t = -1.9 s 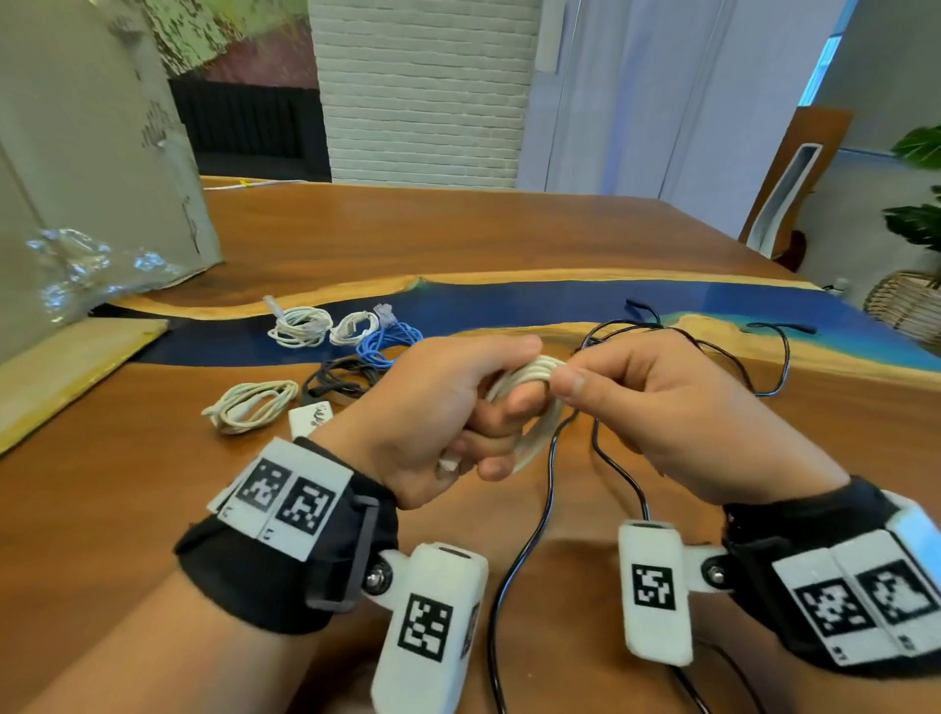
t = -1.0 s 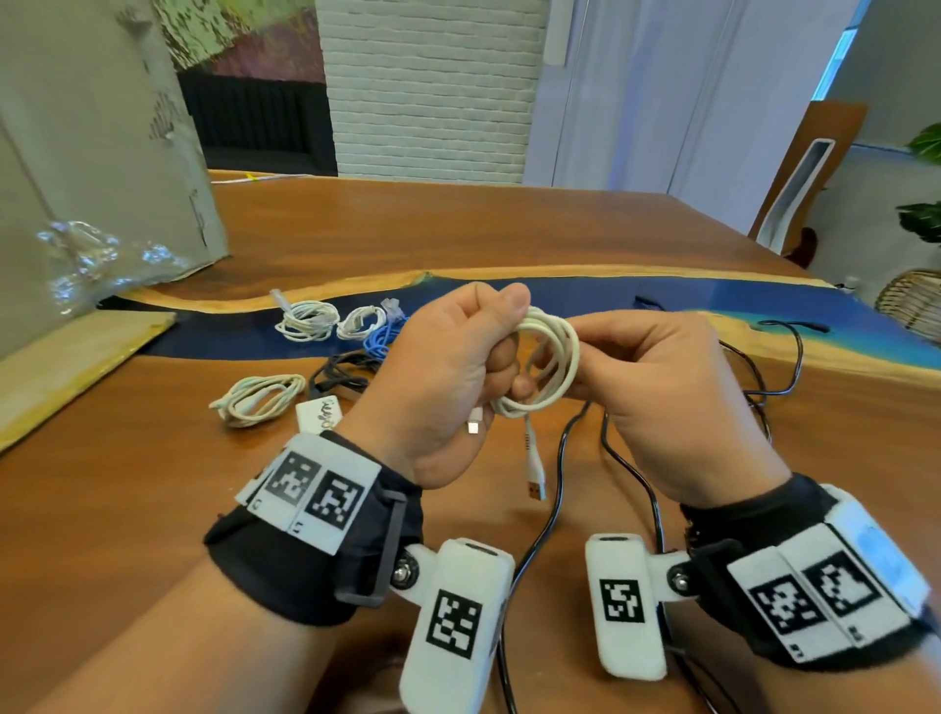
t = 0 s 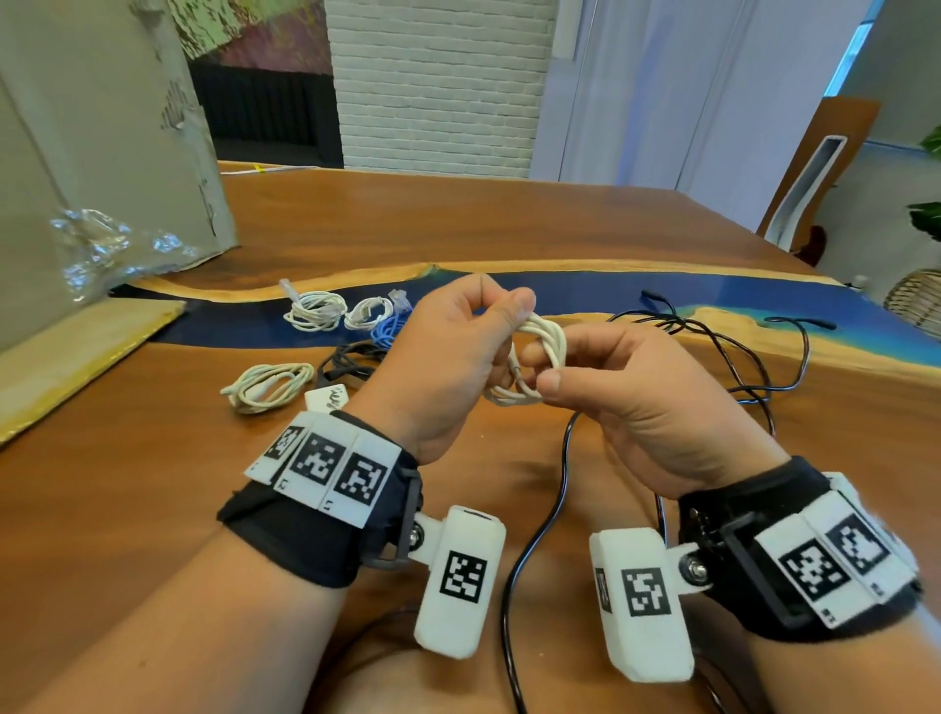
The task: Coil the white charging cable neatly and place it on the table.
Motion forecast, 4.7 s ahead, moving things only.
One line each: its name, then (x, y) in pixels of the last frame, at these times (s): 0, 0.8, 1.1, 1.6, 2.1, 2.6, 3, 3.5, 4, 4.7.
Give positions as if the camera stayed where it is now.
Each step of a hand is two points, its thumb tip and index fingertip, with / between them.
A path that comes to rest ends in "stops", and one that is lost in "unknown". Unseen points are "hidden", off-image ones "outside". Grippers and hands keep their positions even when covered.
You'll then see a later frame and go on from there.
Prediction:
white charging cable: (532, 361) (551, 351) (559, 352) (512, 335) (512, 328) (528, 322) (550, 312) (555, 317) (545, 298) (556, 316)
left hand: (521, 296)/(510, 328) (525, 290)/(517, 321) (532, 292)/(524, 324) (483, 270)/(497, 298) (480, 256)/(481, 292) (514, 258)/(505, 294) (522, 298)/(557, 278) (528, 291)/(567, 249) (506, 268)/(537, 235) (488, 301)/(547, 299)
right hand: (532, 385)/(523, 361) (597, 343)/(587, 313) (600, 336)/(598, 319) (576, 346)/(550, 336) (546, 336)/(528, 318) (525, 350)/(522, 309) (559, 327)/(549, 298) (590, 308)/(554, 267) (561, 344)/(567, 256) (575, 327)/(565, 307)

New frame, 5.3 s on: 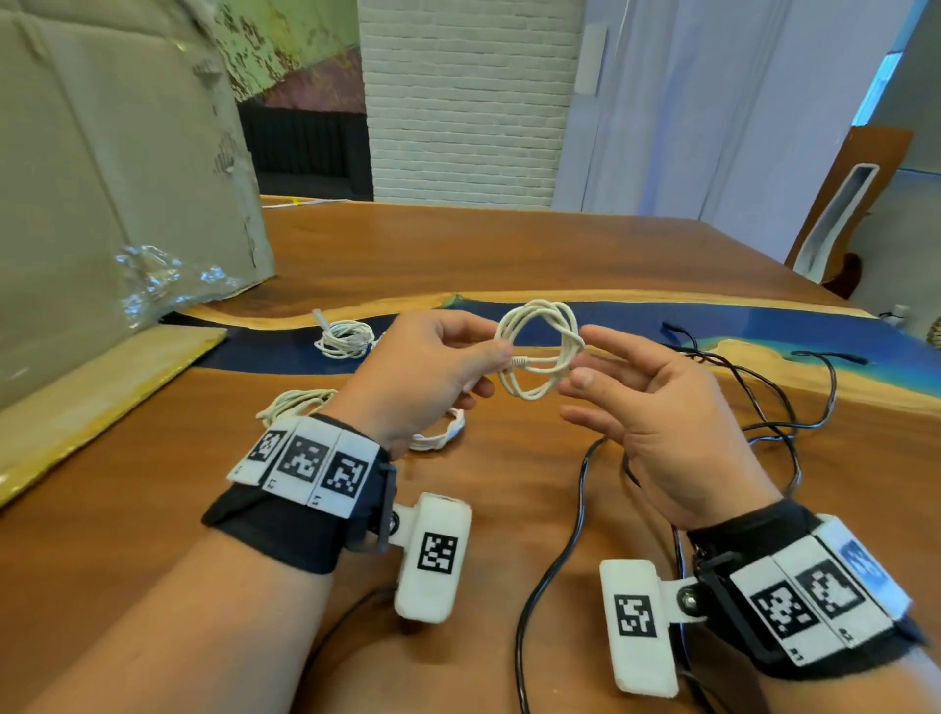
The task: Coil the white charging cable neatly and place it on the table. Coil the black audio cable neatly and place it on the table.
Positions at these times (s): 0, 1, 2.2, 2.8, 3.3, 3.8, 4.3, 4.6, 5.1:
white charging cable: (538, 350) (299, 367) stops
black audio cable: (747, 397) (747, 397) (829, 347) (718, 353) (695, 390) (721, 376) (716, 382) (689, 385) (661, 349)
left hand: (512, 348)/(513, 347) (305, 349)/(267, 360) (514, 265)/(547, 280) (589, 334)/(632, 345) (639, 397)/(665, 408) (571, 357)/(571, 304) (592, 412)/(590, 452) (470, 290)/(508, 323) (537, 305)/(570, 335)
right hand: (582, 374)/(585, 331) (638, 357)/(614, 319) (686, 398)/(690, 427) (653, 402)/(674, 360) (681, 333)/(655, 335) (729, 337)/(696, 323) (807, 303)/(795, 270) (723, 355)/(697, 327) (651, 357)/(619, 346)

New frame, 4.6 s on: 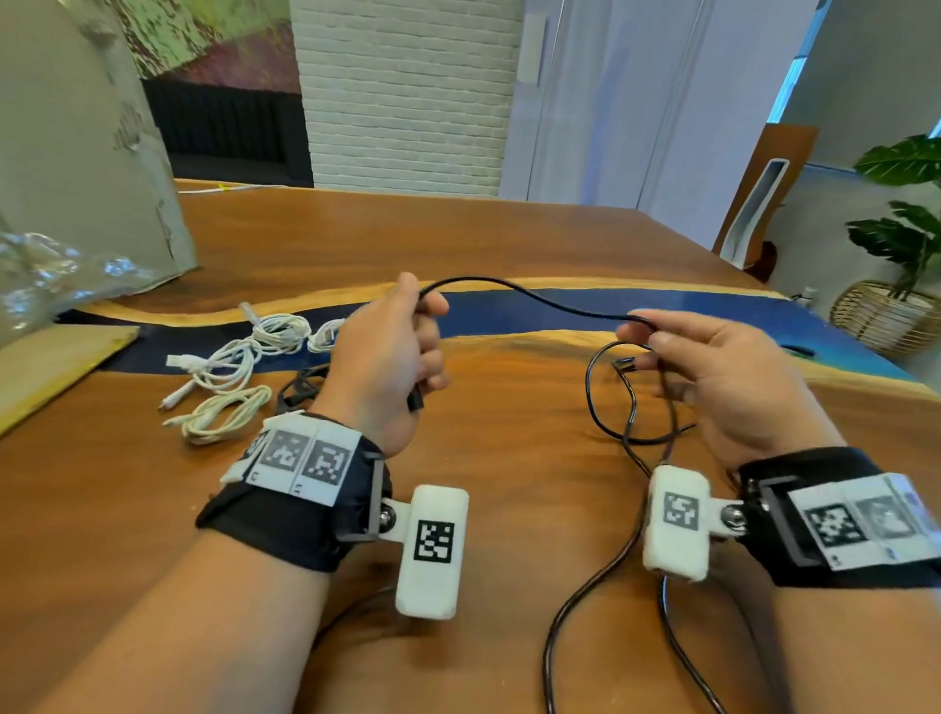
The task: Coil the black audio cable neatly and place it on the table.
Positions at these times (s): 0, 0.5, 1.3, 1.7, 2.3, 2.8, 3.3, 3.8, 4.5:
black audio cable: (617, 368) (579, 336) (536, 393) (536, 340) (512, 373) (497, 320) (521, 344) (541, 412) (479, 337)
left hand: (405, 277)/(445, 311) (473, 292)/(507, 322) (530, 368)/(557, 413) (506, 295)/(573, 299) (510, 357)/(538, 351) (455, 262)/(524, 259) (528, 343)/(553, 347) (532, 360)/(527, 409) (432, 265)/(479, 255)
right hand: (655, 337)/(631, 310) (588, 342)/(557, 332) (559, 383)/(557, 389) (584, 341)/(554, 318) (538, 382)/(556, 404) (546, 370)/(512, 353) (532, 395)/(542, 427) (578, 363)/(578, 354) (497, 435)/(454, 415)

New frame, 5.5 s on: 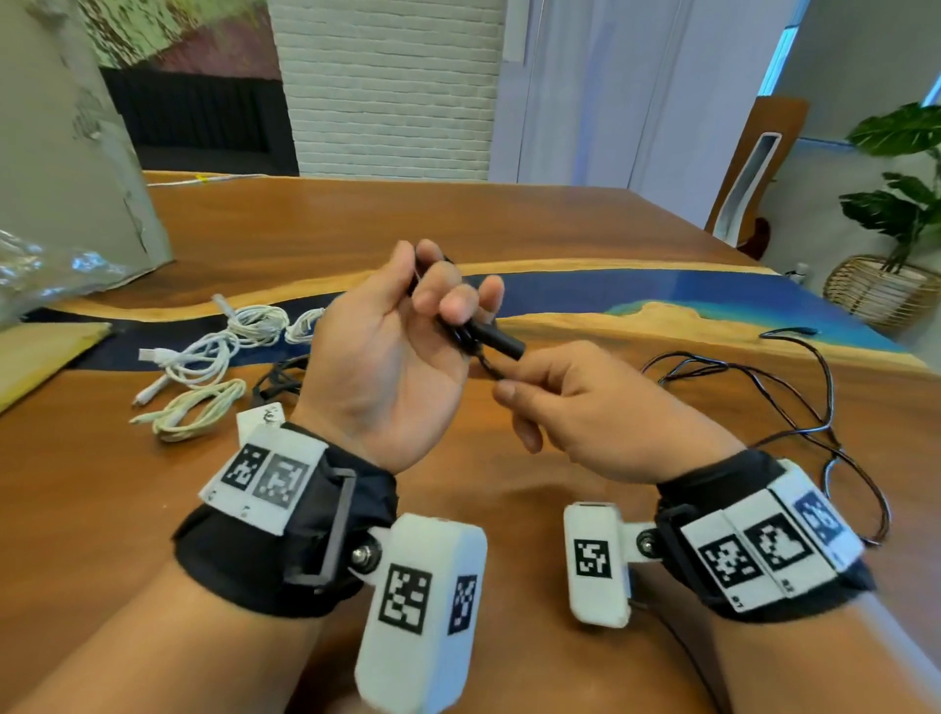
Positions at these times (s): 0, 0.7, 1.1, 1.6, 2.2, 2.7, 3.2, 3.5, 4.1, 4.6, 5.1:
black audio cable: (470, 331) (534, 415) (429, 321) (516, 424) (508, 395) (513, 391) (536, 385) (442, 306) (521, 418) (431, 292) (423, 297)
left hand: (413, 245)/(440, 255) (540, 347)/(570, 438) (370, 242)/(436, 240) (538, 371)/(555, 442) (504, 325)/(529, 407) (505, 322)/(506, 385) (513, 307)/(513, 361) (387, 244)/(413, 266) (539, 370)/(533, 430) (372, 250)/(392, 256) (365, 244)/(388, 239)
right hand: (492, 379)/(472, 413) (558, 349)/(567, 357) (492, 396)/(482, 434) (535, 404)/(554, 411) (539, 324)/(491, 361) (525, 356)/(509, 395) (542, 303)/(532, 375) (537, 368)/(503, 383) (522, 423)/(586, 403) (552, 353)/(545, 385) (510, 404)/(495, 417)

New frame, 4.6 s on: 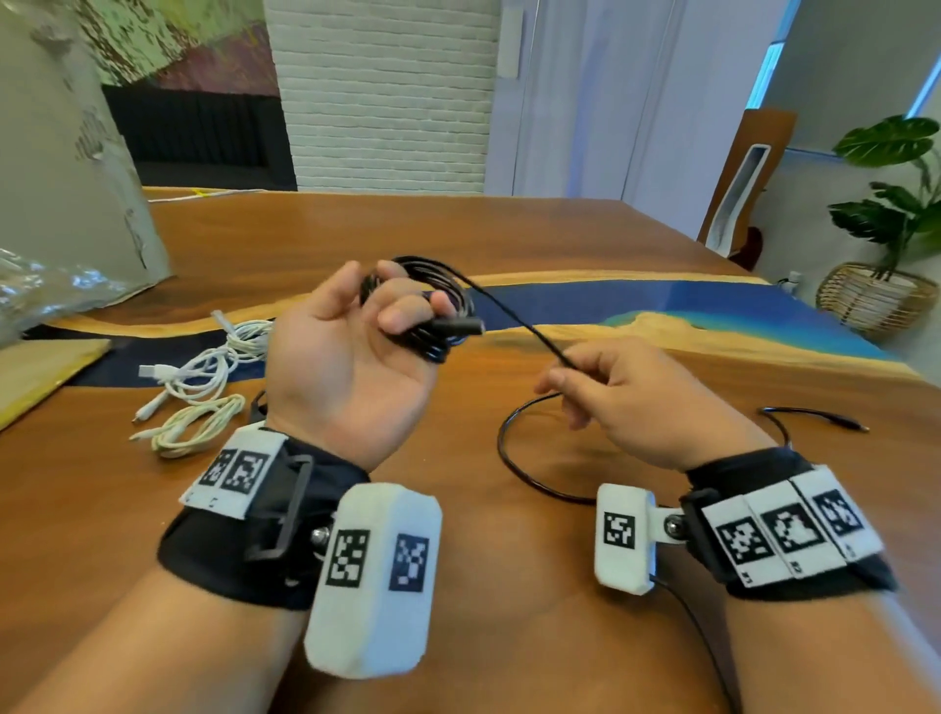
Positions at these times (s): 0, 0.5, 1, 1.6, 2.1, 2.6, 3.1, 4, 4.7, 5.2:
black audio cable: (426, 309) (419, 314) (493, 373) (523, 395) (551, 454) (492, 361) (444, 340) (461, 329) (423, 341) (488, 332)
left hand: (369, 269)/(388, 275) (362, 264)/(385, 259) (512, 350)/(520, 376) (513, 347)/(521, 392) (576, 392)/(535, 445) (467, 293)/(470, 333) (408, 276)/(417, 310) (416, 266)/(433, 305) (389, 286)/(399, 316) (464, 281)/(475, 323)
right hand: (546, 367)/(539, 398) (505, 417)/(491, 430) (496, 458)/(531, 483) (520, 417)/(493, 360) (536, 425)/(554, 428) (595, 325)/(576, 344) (681, 296)/(660, 277) (502, 351)/(515, 296) (735, 288)/(717, 260) (513, 367)/(511, 298)

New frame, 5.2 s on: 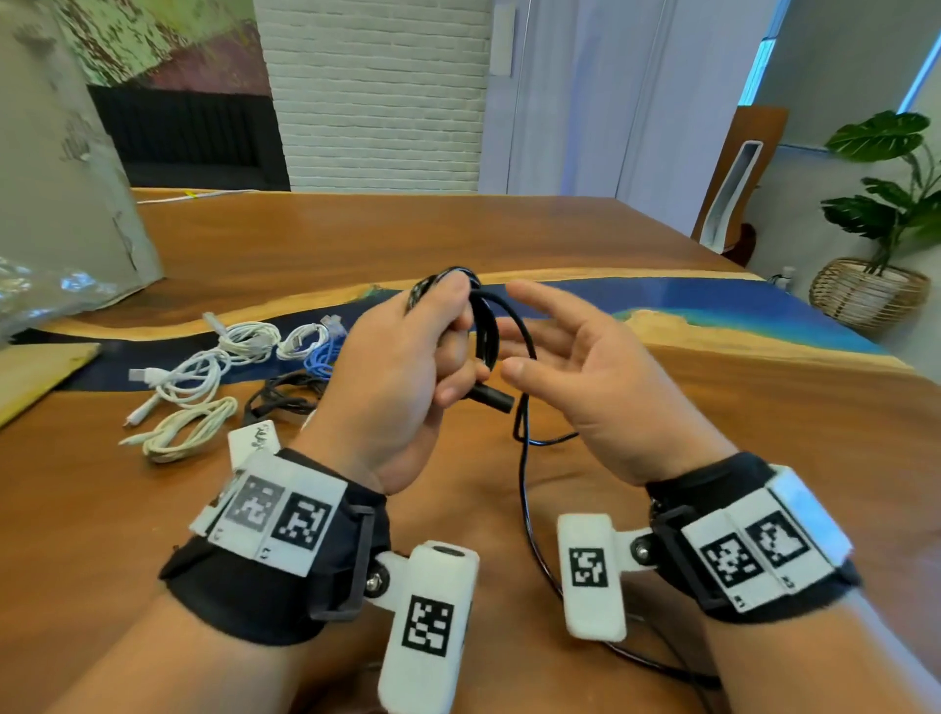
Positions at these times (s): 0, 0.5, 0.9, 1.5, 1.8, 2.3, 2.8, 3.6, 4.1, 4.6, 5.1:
black audio cable: (482, 331) (520, 391) (442, 326) (484, 382) (521, 415) (430, 324) (453, 338) (504, 414) (523, 416) (539, 411) (518, 424)
left hand: (457, 280)/(469, 323) (499, 302)/(525, 370) (409, 266)/(438, 266) (508, 383)/(515, 403) (535, 357)/(556, 451) (394, 261)/(433, 251) (466, 318)/(487, 303) (522, 357)/(552, 420) (518, 351)/(513, 429) (538, 354)/(561, 445) (513, 339)/(504, 423)
right hand: (509, 367)/(505, 296) (551, 301)/(550, 341) (499, 379)/(474, 400) (505, 414)/(540, 435) (546, 369)/(586, 377) (500, 408)/(479, 433) (444, 445)/(495, 474) (497, 465)/(477, 364) (530, 426)/(512, 444) (547, 433)/(523, 424) (542, 354)/(560, 351)

